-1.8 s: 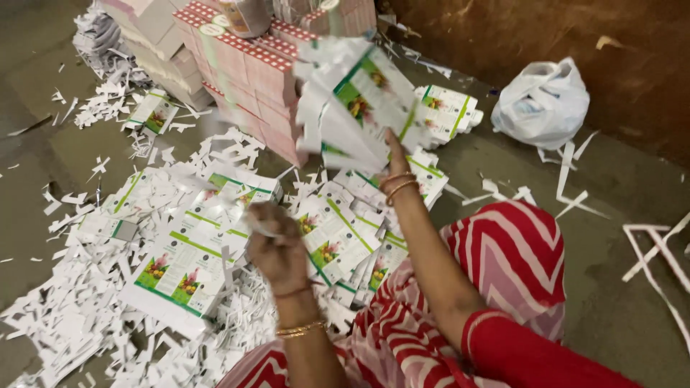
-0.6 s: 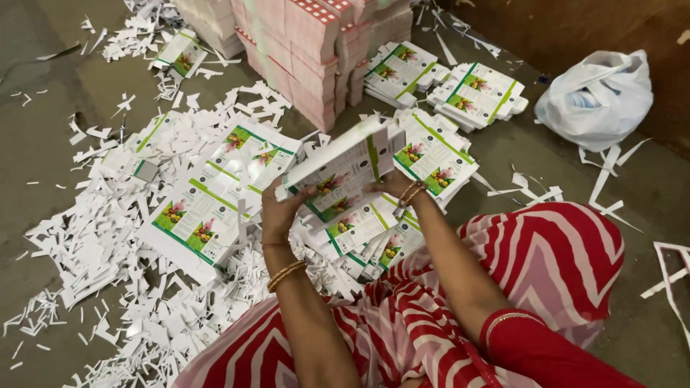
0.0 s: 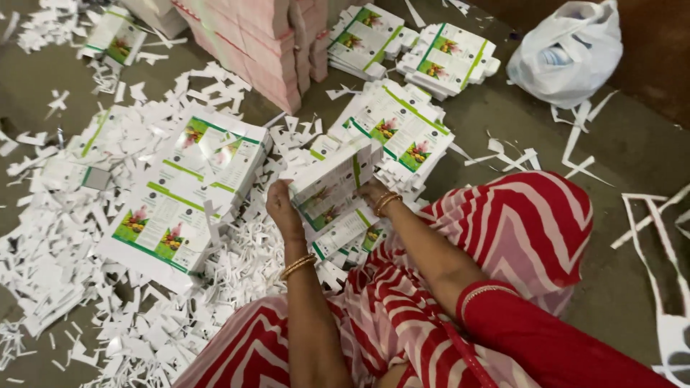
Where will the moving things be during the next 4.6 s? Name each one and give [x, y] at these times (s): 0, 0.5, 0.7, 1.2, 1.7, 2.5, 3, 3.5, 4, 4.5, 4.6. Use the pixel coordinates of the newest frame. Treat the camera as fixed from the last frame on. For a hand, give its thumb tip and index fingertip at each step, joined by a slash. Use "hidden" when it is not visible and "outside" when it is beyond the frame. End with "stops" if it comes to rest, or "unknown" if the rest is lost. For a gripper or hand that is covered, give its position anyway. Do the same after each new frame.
stack of green-and-white printed carton blanks: [334, 189] [304, 188] [297, 186] [318, 187] [325, 175] [320, 174] [318, 175] [315, 169] [309, 171] [311, 185] [306, 192]
left hand: [284, 182]/[291, 183] [215, 202]/[245, 211] [191, 214]/[222, 211] [248, 189]/[229, 178] [322, 189]/[296, 173] [317, 185]/[290, 188] [315, 185]/[293, 183] [315, 185]/[295, 183] [308, 180]/[291, 183] [305, 195]/[284, 186] [303, 199]/[282, 191]
right hand: [355, 191]/[354, 182] [337, 200]/[346, 192] [334, 190]/[338, 174] [351, 176]/[344, 155] [350, 172]/[345, 146] [333, 167]/[346, 165] [327, 156]/[336, 154] [318, 165]/[338, 161] [309, 173]/[318, 191] [333, 181]/[338, 183] [320, 180]/[324, 170]

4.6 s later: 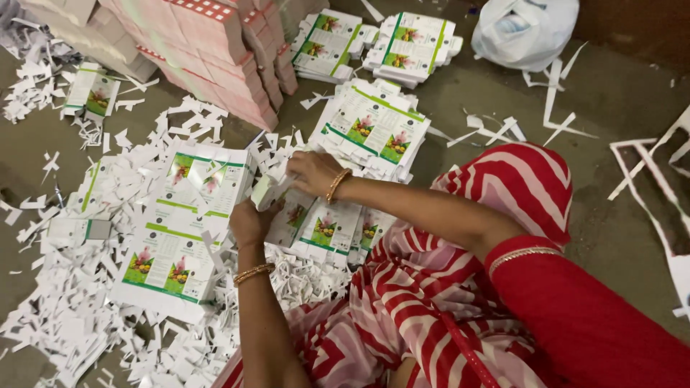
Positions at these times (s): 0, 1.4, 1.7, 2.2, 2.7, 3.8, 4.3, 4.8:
stack of green-and-white printed carton blanks: [282, 199] [280, 203] [291, 201] [283, 200] [284, 203] [284, 210] [303, 219] [296, 216]
left hand: [282, 206]/[261, 203] [277, 198]/[236, 172] [294, 176]/[280, 170] [278, 166]/[275, 174] [293, 185]/[288, 187] [306, 206]/[289, 195] [315, 193]/[312, 191] [318, 197]/[308, 193]
right hand: [291, 185]/[293, 175] [307, 185]/[299, 168] [307, 190]/[301, 175] [302, 193]/[303, 179] [304, 199]/[307, 182] [306, 203]/[307, 198] [320, 210]/[326, 197] [322, 214]/[322, 197]

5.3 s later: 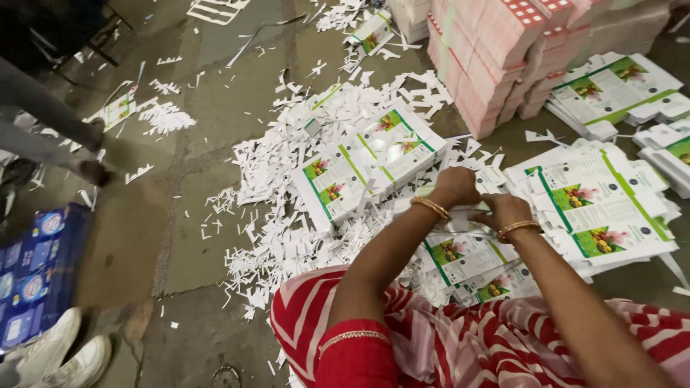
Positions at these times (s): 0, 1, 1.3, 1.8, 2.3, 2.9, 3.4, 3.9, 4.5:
stack of green-and-white printed carton blanks: [453, 211] [442, 195] [443, 196] [451, 196] [443, 193] [441, 192] [441, 187] [448, 187] [452, 185]
left hand: [480, 196]/[469, 188] [467, 167]/[451, 172] [462, 167]/[445, 168] [470, 189]/[458, 181] [460, 149]/[454, 153] [370, 109]/[367, 92] [399, 194]/[379, 164] [464, 179]/[460, 172] [457, 168]/[459, 160]
right hand: [471, 218]/[479, 202] [467, 205]/[474, 189] [467, 206]/[475, 192] [467, 209]/[474, 194] [468, 208]/[478, 194] [475, 207]/[488, 194] [478, 203]/[486, 187] stops

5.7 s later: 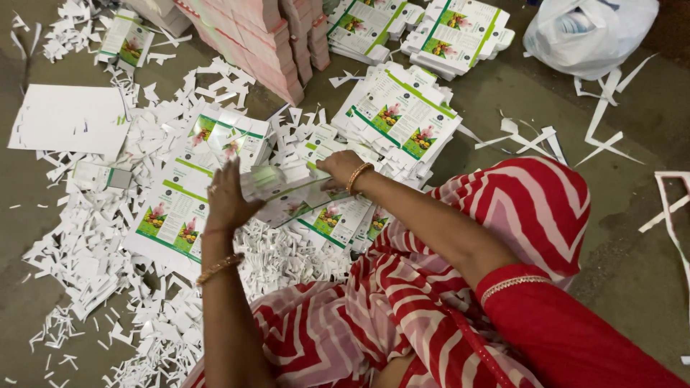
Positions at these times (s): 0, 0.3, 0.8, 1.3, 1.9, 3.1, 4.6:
stack of green-and-white printed carton blanks: [289, 194] [290, 192] [299, 187] [308, 182] [299, 183] [291, 151] [399, 144]
left hand: [257, 198]/[237, 160] [276, 202]/[252, 192] [298, 199]/[266, 194] [295, 199]/[264, 197] [281, 204]/[270, 201] [267, 184]/[272, 165] [322, 171]/[326, 171]
right hand: [322, 190]/[326, 173] [324, 191]/[325, 172] [322, 195]/[316, 156] [346, 176]/[348, 159] [336, 166]/[336, 142] [425, 36]/[425, 35] [434, 122]/[433, 119]

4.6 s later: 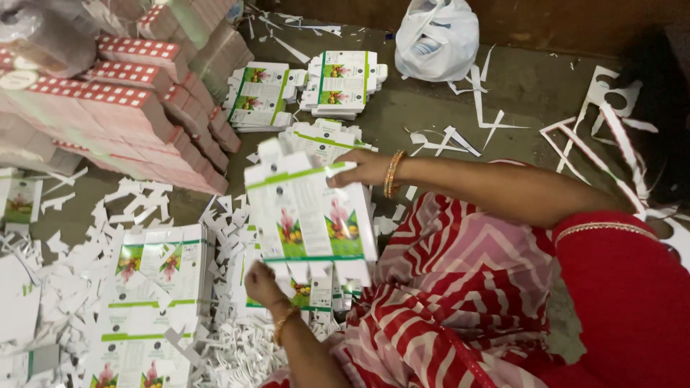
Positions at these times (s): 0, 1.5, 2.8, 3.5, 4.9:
stack of green-and-white printed carton blanks: [310, 216] [325, 58] [304, 102] stops
stack of printed carton blanks with white margins: [289, 291] [289, 291] [264, 263] [264, 254] [271, 264]
left hand: [257, 263]/[262, 259] [305, 256]/[287, 245] [275, 291]/[260, 295] [271, 297]/[281, 299] [298, 294]/[299, 292]
right hand: [331, 185]/[331, 180] [361, 102]/[373, 110] [287, 225]/[289, 211] [306, 217]/[301, 206] [278, 253]/[293, 234]

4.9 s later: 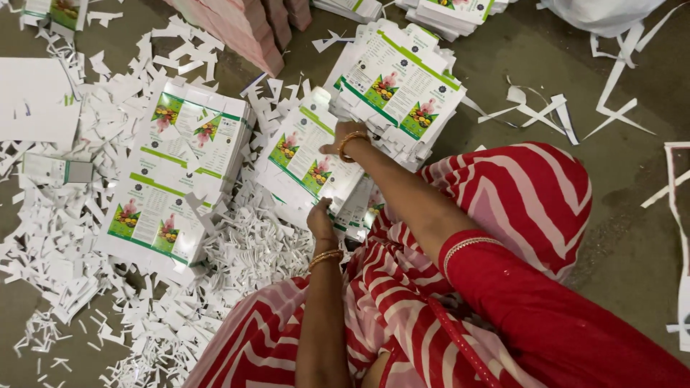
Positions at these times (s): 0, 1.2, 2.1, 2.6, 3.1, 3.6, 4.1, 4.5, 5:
stack of printed carton blanks with white margins: [309, 160] [182, 94] [291, 140] [288, 148] [281, 156] [255, 140] [262, 116] [230, 154] [318, 146]
left hand: [326, 199]/[327, 197] [179, 169]/[135, 160] [273, 170]/[227, 161] [264, 169]/[248, 165] [241, 183]/[246, 170] [224, 182]/[220, 164] [255, 163]/[248, 145] [222, 183]/[207, 170] [311, 155]/[294, 142]
right hand: [321, 153]/[342, 139] [275, 97]/[271, 79] [313, 144]/[330, 117] [316, 147]/[320, 124] [298, 138]/[293, 115] [307, 128]/[288, 99] [318, 102]/[302, 87] [357, 35]/[352, 22] [335, 126]/[318, 98]

